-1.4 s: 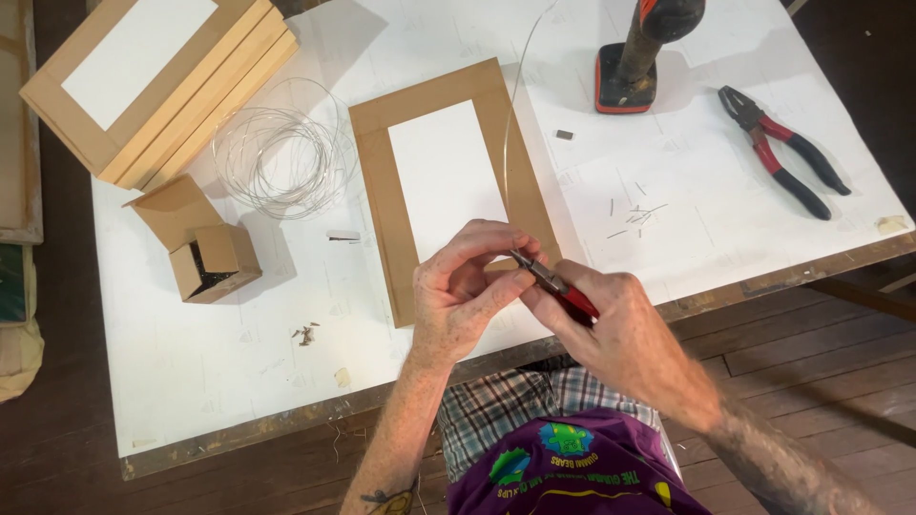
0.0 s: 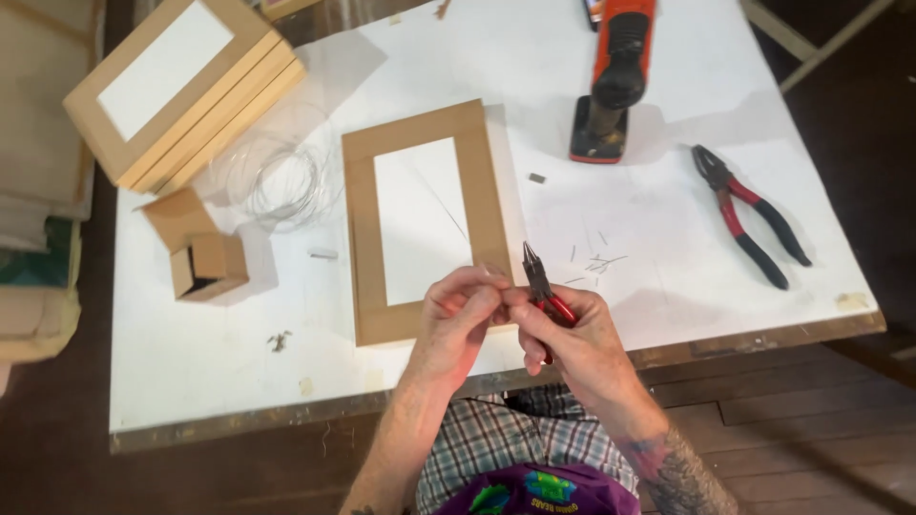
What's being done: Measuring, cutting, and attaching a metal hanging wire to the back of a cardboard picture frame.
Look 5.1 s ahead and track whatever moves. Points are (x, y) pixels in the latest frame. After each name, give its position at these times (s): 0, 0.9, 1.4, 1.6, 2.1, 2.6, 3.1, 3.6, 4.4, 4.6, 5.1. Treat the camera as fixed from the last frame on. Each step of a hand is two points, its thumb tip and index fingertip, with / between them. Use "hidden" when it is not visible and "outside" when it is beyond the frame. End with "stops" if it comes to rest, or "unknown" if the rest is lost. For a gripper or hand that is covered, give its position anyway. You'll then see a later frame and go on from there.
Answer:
small red-handled pliers: (542, 290) (553, 300) (498, 324) (487, 364) (549, 320) (622, 251) (653, 245) (645, 259) stops
large red and black pliers: (739, 205) (739, 205) (739, 205) (739, 205) (739, 205) (739, 205) (739, 205) (756, 182) (597, 302) (593, 304) (558, 342)
cut length of thin metal wire: (447, 212) (437, 239) (433, 253) (420, 235) (450, 241) (436, 238) (456, 214) (515, 244) (654, 314) (671, 351) (671, 437)
left hand: (500, 291)/(504, 282) (499, 311)/(502, 304) (478, 340)/(473, 325) (473, 342)/(470, 327) (477, 349)/(475, 335) (469, 354)/(468, 344) (459, 349)/(461, 344) (472, 351)/(486, 337) (487, 349)/(485, 335) (475, 346)/(470, 342) (452, 374)/(446, 371)
right hand: (508, 304)/(507, 314) (507, 316)/(517, 306) (485, 328)/(494, 327) (468, 349)/(481, 345) (533, 321)/(542, 318) (612, 263)/(623, 261) (667, 259)/(676, 238) (754, 203)/(769, 212) (519, 309)/(557, 296) (520, 316)/(556, 294) (527, 332)/(524, 319)

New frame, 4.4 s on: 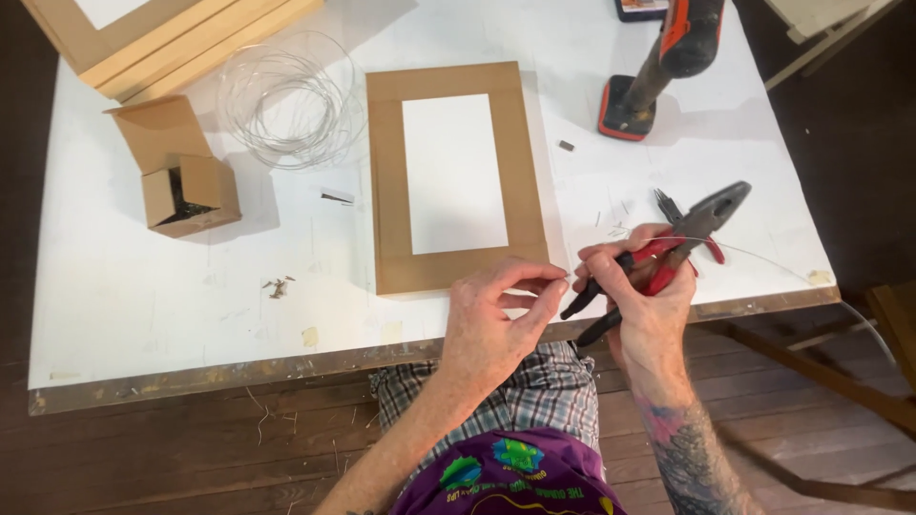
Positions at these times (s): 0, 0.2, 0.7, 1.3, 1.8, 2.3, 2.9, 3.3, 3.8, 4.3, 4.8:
large red and black pliers: (668, 250) (665, 252) (615, 291) (625, 286) (625, 289) (637, 307) (628, 309) (626, 307) (637, 257) (734, 171) (735, 198)
cut length of thin metal wire: (744, 253) (768, 282) (782, 350) (825, 389) (815, 398) (851, 396) (835, 400) (858, 381) (827, 290) (653, 228) (488, 255)
left hand: (567, 287)/(564, 274) (565, 279)/(564, 274) (604, 281)/(605, 275) (633, 312)/(630, 312) (628, 324)/(629, 320) (652, 340)/(648, 337) (642, 345)/(647, 342) (647, 333)/(646, 341) (566, 267)/(559, 264) (482, 243)/(491, 256) (408, 260)/(415, 276)
right hand: (592, 254)/(628, 243) (595, 259)/(626, 243) (586, 281)/(586, 267) (615, 251)/(612, 239) (605, 240)/(604, 240) (578, 247)/(598, 258) (582, 249)/(584, 261) (581, 254)/(585, 268) (619, 256)/(630, 245) (723, 172)/(750, 175) (512, 268)/(488, 259)

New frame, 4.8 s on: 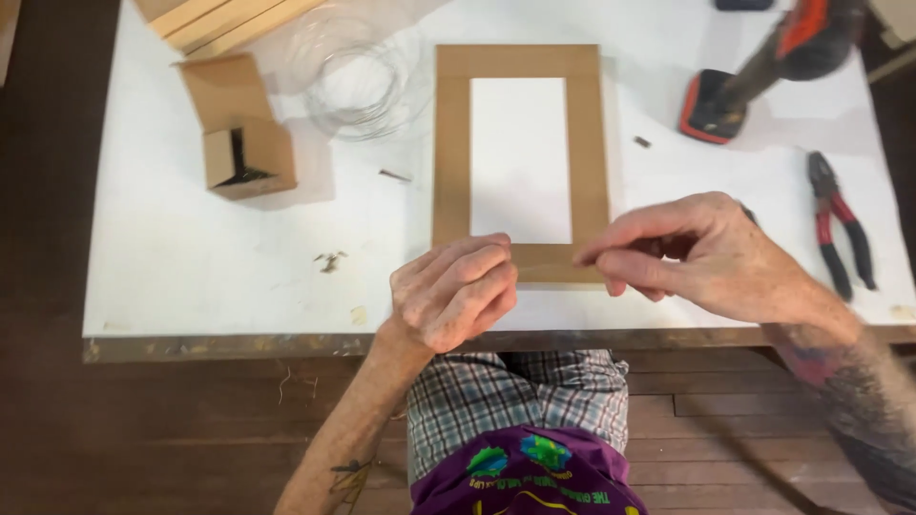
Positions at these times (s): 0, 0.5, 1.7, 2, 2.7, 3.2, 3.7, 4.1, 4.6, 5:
cut length of thin metal wire: (587, 260) (524, 228) (535, 233) (511, 249) (579, 247) (585, 246) (584, 250) (572, 271) (599, 197) (594, 218)
left hand: (498, 256)/(506, 275) (415, 252)/(420, 240) (433, 268)/(437, 245) (432, 267)/(434, 247) (430, 255)/(431, 245) (431, 256)/(432, 244) (432, 257)/(433, 245) (436, 255)/(428, 249) (454, 285)/(465, 273) (471, 287)/(478, 267)
right hand: (609, 277)/(580, 263) (502, 250)/(486, 252) (492, 250)/(486, 251) (523, 248)/(526, 242) (605, 247)/(605, 248) (615, 246)/(622, 251) (613, 244)/(621, 250) (613, 256)/(601, 262) (640, 206)/(636, 204) (603, 257)/(608, 199)

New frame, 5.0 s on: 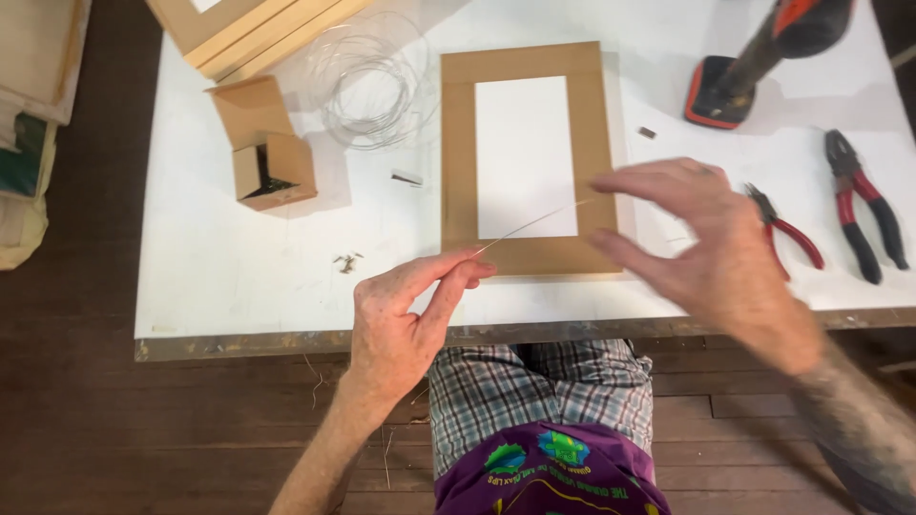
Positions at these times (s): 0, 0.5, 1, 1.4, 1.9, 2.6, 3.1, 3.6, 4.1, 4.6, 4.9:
cut length of thin metal wire: (580, 203) (530, 233) (601, 217) (608, 214) (539, 228) (497, 276) (507, 290) (510, 294) (532, 290) (571, 290) (606, 259)
left hand: (468, 272)/(475, 254) (460, 265)/(456, 281) (438, 292)/(433, 304) (438, 291)/(433, 303) (439, 286)/(436, 291) (480, 296)/(495, 282) (488, 300)/(493, 326) (493, 303)/(495, 324) (500, 299)/(515, 318) (465, 308)/(469, 338) (411, 288)/(427, 307)
right hand: (595, 242)/(597, 186) (547, 227)/(545, 228) (650, 199)/(643, 197) (700, 176)/(699, 174) (626, 236)/(641, 153) (519, 282)/(514, 255) (523, 285)/(528, 276) (519, 292)/(524, 282) (550, 277)/(554, 282) (615, 277)/(611, 279) (702, 244)/(698, 237)

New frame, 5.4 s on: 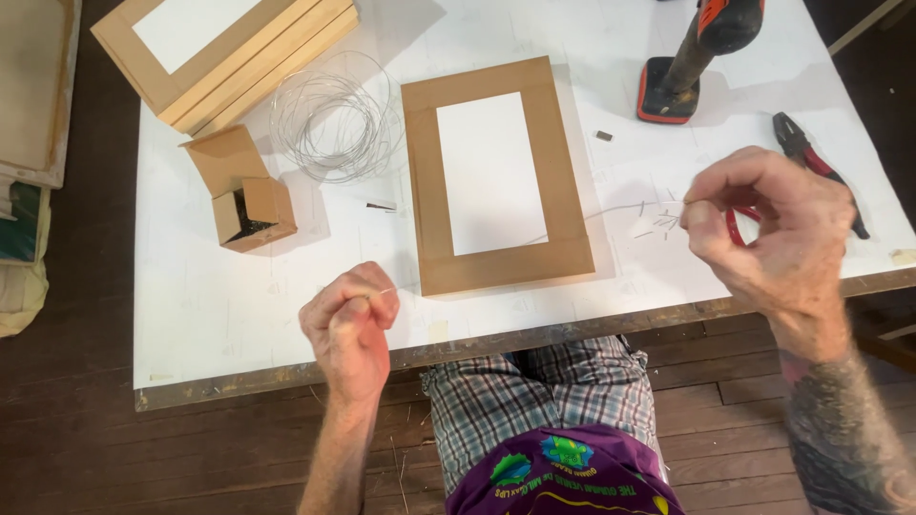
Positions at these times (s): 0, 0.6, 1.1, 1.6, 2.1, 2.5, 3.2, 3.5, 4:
small red-handled pliers: (736, 215) (736, 215) (736, 215) (736, 215) (736, 215) (748, 212) (764, 208) (774, 201) (773, 243)
cut length of thin metal wire: (551, 236) (528, 243) (535, 212) (565, 240) outside outside (831, 199) (863, 186) (807, 203)
left hand: (369, 298)/(385, 319) (427, 296)/(443, 272) (438, 333)/(463, 357) (469, 364)/(492, 403) (705, 197)/(684, 192) (822, 193)/(798, 160) (776, 209)/(711, 233) (756, 217)/(732, 215) (742, 241)/(759, 263)
right hand: (700, 203)/(695, 197) (547, 235)/(545, 218) (592, 172)/(597, 171) (621, 199)/(634, 187) outside outside (836, 211)/(829, 197) (870, 198)/(854, 182) (815, 219)/(807, 201)

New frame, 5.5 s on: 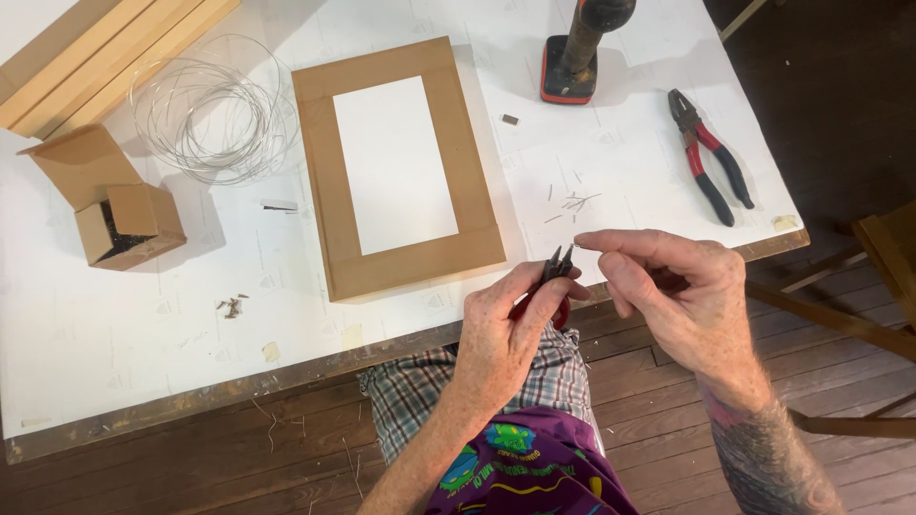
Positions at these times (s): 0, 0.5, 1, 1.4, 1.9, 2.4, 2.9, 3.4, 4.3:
small red-handled pliers: (550, 282) (508, 294) (422, 295) (410, 291) (423, 288) (385, 277) (362, 270) (379, 262) (400, 272)
cut length of thin metal wire: (601, 250) (605, 285) (534, 254) (543, 268) (551, 275) (487, 239) (527, 227) (536, 228) (510, 248)
left hand: (564, 279)/(577, 276) (517, 283)/(534, 308) (445, 281)/(464, 326) (425, 280)/(459, 334) (434, 283)/(455, 337) (387, 281)/(419, 323) (358, 272)/(397, 313) (376, 266)/(405, 308) (412, 266)/(429, 301)
right hand: (607, 256)/(586, 244) (559, 266)/(537, 254) (492, 253)/(481, 240) (468, 254)/(456, 249) (476, 257)/(468, 254) (514, 242)/(507, 238) (628, 224)/(628, 220) (663, 225)/(662, 228) (456, 238)/(453, 223)

